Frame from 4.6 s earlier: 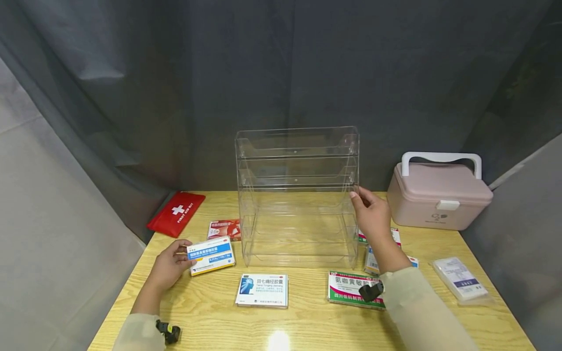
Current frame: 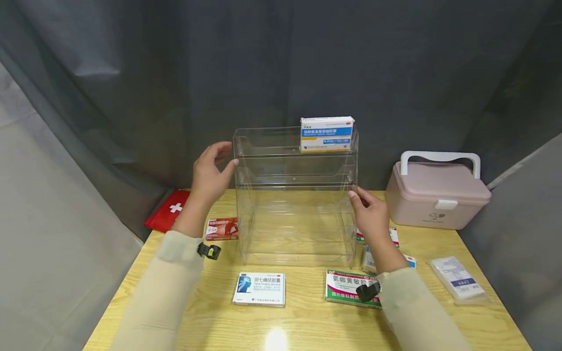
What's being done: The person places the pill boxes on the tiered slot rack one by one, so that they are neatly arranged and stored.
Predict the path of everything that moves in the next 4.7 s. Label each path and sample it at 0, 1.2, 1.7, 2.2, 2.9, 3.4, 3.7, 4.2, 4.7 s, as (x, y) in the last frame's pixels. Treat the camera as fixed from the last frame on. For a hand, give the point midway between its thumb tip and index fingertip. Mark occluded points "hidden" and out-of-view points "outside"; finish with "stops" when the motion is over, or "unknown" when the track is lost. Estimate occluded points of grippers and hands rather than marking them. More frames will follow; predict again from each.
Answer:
red pill box: (223, 229) (222, 230) (215, 238) (210, 241) (208, 243) (202, 232) (200, 208) (230, 156) (265, 124)
left hand: (243, 153) (229, 227) (220, 237) (215, 239) (205, 240) (200, 229) (196, 209) (219, 158) (257, 123)

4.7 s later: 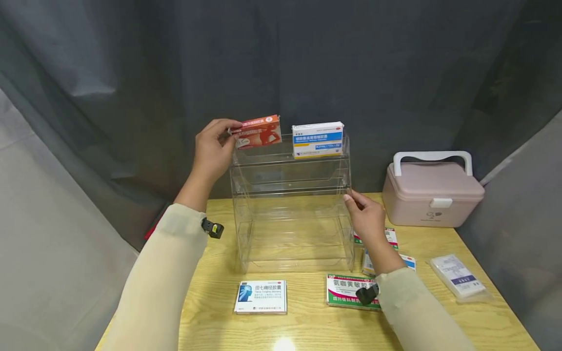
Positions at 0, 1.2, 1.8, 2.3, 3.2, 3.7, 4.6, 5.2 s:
red pill box: (256, 133) (261, 147) stops
left hand: (249, 132) (255, 141) (256, 140) (254, 141) (242, 183) (247, 190) stops
right hand: (353, 191) (353, 192) (353, 191) (353, 192) (353, 192) (353, 192) (366, 203) (391, 233)

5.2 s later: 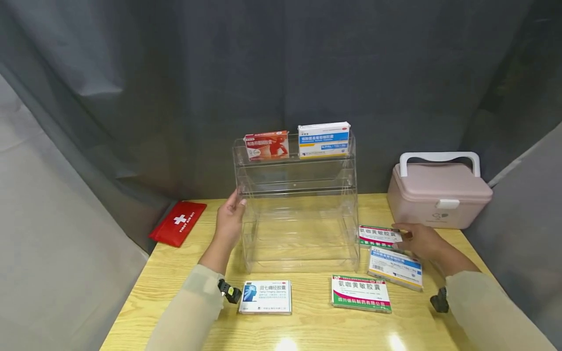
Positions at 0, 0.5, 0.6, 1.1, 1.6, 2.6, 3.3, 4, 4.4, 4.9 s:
green, white and magenta pill box: (380, 237) (382, 236) (383, 235) (389, 227) (391, 186) (283, 169) (268, 175) stops
right hand: (397, 234) (400, 235) (401, 235) (414, 223) (423, 184) (311, 160) (297, 167) (316, 179) (374, 213) (412, 261)

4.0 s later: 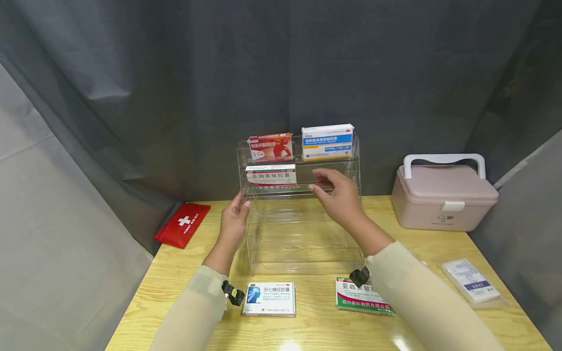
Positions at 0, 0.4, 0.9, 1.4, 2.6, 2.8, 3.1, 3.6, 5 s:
blue, white and yellow pill box: (401, 269) (401, 269) (401, 269) (403, 271) (402, 264) (404, 262) (406, 252) (403, 192) (327, 170)
right hand: (319, 180) (378, 215) (417, 263) (414, 266) (420, 258) (422, 254) (427, 245) (430, 194) (350, 161)

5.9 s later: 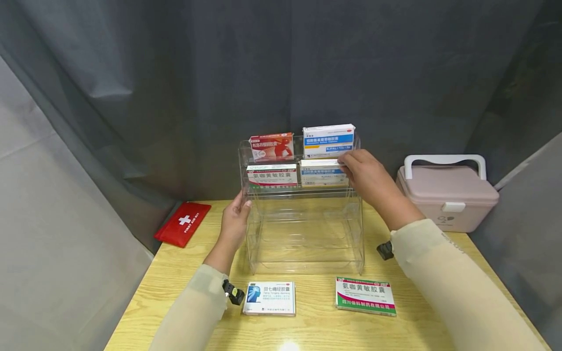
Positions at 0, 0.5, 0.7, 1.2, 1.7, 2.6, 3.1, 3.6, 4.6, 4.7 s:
green, white and magenta pill box: (365, 296) (365, 296) (365, 296) (365, 296) (365, 296) (355, 271) (328, 212) (293, 195) (273, 203) (274, 203)
right hand: (347, 164) (357, 172) (375, 201) (387, 279) (385, 294) (385, 261) (363, 209) (324, 189) (302, 195) (303, 195)

